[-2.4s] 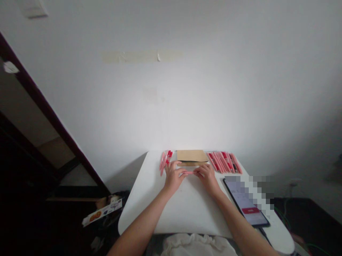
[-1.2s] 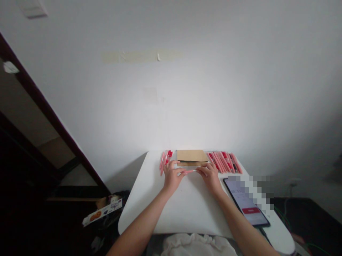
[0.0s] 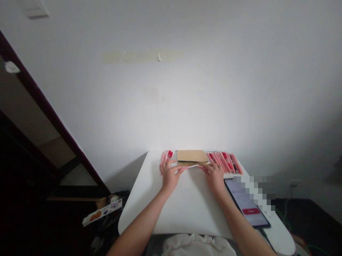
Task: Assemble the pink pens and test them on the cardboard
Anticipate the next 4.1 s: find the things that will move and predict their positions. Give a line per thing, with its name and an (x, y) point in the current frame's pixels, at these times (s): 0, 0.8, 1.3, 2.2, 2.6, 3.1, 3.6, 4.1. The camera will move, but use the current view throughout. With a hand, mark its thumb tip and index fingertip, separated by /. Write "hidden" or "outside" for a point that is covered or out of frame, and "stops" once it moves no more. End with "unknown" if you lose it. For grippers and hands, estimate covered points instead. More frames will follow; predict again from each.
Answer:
right hand: (202, 167)/(201, 166) (199, 169)/(197, 167) (198, 170)/(195, 168) stops

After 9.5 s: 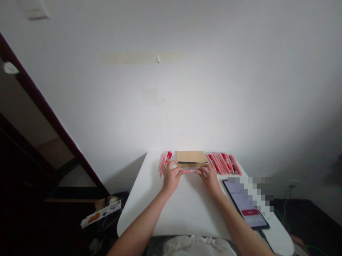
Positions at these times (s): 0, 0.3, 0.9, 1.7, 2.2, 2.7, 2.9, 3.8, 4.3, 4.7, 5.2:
pink pen: (189, 172) (189, 172) (190, 171) (207, 172) (208, 173) (208, 173) (209, 173) (208, 169) (204, 163) (200, 162) (194, 159)
left hand: (183, 171)/(182, 170) (183, 171)/(182, 173) (182, 171)/(182, 170) (186, 175)/(188, 171) (185, 177)/(188, 174) (185, 175)/(188, 170) (186, 174)/(186, 163) (183, 174)/(184, 169) (185, 176)/(184, 171) stops
right hand: (198, 171)/(197, 172) (197, 171)/(197, 174) (197, 171)/(198, 172) (214, 162)/(209, 165) (218, 162)/(212, 171) (217, 163)/(212, 172) (219, 161)/(211, 170) (217, 162)/(208, 162) (204, 162)/(203, 164) (196, 160)/(197, 163) (188, 159)/(187, 161)

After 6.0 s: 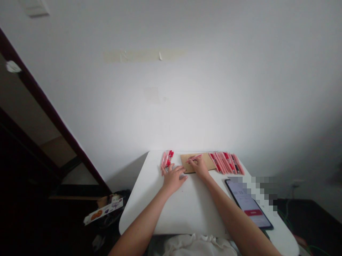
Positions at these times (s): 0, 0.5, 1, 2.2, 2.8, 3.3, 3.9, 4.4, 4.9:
pink pen: (194, 158) (195, 158) (196, 157) (202, 157) (208, 158) (212, 161) (211, 161) (207, 156) (217, 155)
right hand: (189, 159)/(188, 162) (189, 159)/(188, 162) (190, 159)/(189, 162) (196, 156)/(194, 157) (204, 157)/(203, 157) (222, 154)/(213, 163) (220, 153)/(210, 162) (207, 155)/(206, 153) (220, 155)/(219, 155)

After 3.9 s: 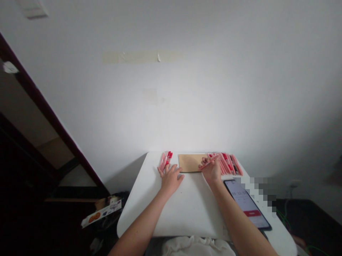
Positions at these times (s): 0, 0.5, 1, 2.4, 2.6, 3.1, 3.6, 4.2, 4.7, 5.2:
pink pen: (210, 161) (206, 157) (216, 155) hidden hidden hidden hidden hidden hidden hidden
left hand: (183, 176)/(183, 169) (184, 176)/(184, 168) (186, 178)/(185, 171) (185, 178)/(185, 169) (185, 177)/(184, 169) (184, 174)/(182, 165) (183, 173)/(181, 165) (173, 169)/(173, 160) (171, 168)/(171, 162) (171, 166)/(171, 161)
right hand: (219, 154)/(209, 163) (206, 156)/(204, 154) (219, 156)/(218, 156) (213, 158)/(213, 157) (202, 163)/(201, 163) (199, 168)/(196, 168) (197, 168)/(196, 163) (200, 165)/(198, 160) (201, 167)/(197, 164) (201, 167)/(197, 165)

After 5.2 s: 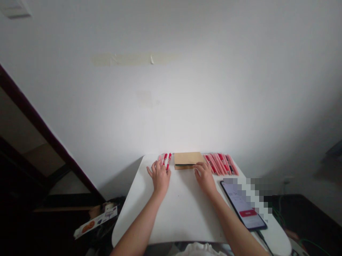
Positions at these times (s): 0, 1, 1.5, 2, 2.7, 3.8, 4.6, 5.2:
pen with red grip: (168, 163) (182, 173) stops
left hand: (167, 169)/(167, 164) (179, 173)/(180, 173) (179, 173)/(179, 172) (178, 174)/(180, 175) (175, 174)/(178, 177) (176, 173)/(177, 172) stops

